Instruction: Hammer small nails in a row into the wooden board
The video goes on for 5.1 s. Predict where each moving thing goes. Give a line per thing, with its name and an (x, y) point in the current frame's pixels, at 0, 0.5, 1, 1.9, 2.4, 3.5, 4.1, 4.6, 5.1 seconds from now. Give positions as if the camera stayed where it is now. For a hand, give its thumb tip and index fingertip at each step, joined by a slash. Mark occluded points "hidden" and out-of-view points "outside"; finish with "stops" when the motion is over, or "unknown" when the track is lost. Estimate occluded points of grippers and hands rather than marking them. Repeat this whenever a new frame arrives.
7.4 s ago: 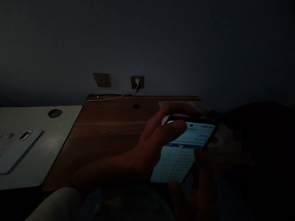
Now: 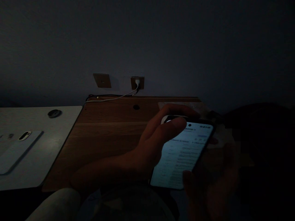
right hand: (178, 167)/(213, 147) (174, 168)/(208, 138) (181, 169)/(205, 140) (182, 165)/(207, 138) (177, 167)/(204, 140) (181, 164)/(206, 137) (171, 164)/(192, 136) (175, 168)/(201, 137) unknown

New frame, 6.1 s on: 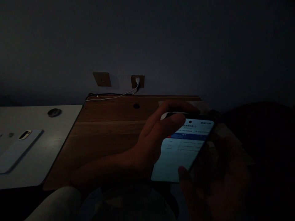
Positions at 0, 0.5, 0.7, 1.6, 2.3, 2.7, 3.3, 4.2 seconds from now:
right hand: (179, 161)/(210, 132) (177, 158)/(205, 129) (177, 162)/(207, 131) (177, 162)/(202, 132) (172, 171)/(210, 144) (174, 170)/(212, 143) (174, 169)/(212, 145) (177, 165)/(210, 140)

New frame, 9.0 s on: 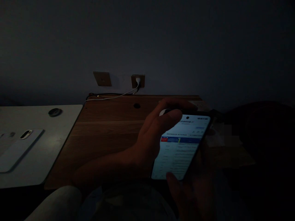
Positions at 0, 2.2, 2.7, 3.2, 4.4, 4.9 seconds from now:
right hand: (169, 165)/(192, 138) (167, 164)/(181, 142) (167, 165)/(182, 142) (167, 169)/(181, 142) (169, 172)/(183, 145) (174, 169)/(181, 145)

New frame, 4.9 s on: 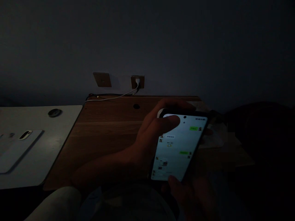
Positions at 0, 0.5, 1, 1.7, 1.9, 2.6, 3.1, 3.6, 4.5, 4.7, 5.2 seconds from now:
left hand: (180, 117)/(188, 108) (181, 119)/(191, 110) (179, 113)/(192, 110) (173, 107)/(191, 109) stops
right hand: (173, 170)/(181, 145) (165, 165)/(176, 145) (177, 166)/(183, 141) (180, 163)/(179, 144) (180, 165)/(175, 146) (178, 166)/(173, 159) (179, 166)/(174, 149) (184, 164)/(176, 147) (184, 160)/(177, 144) (183, 160)/(175, 144) (179, 158)/(180, 143)

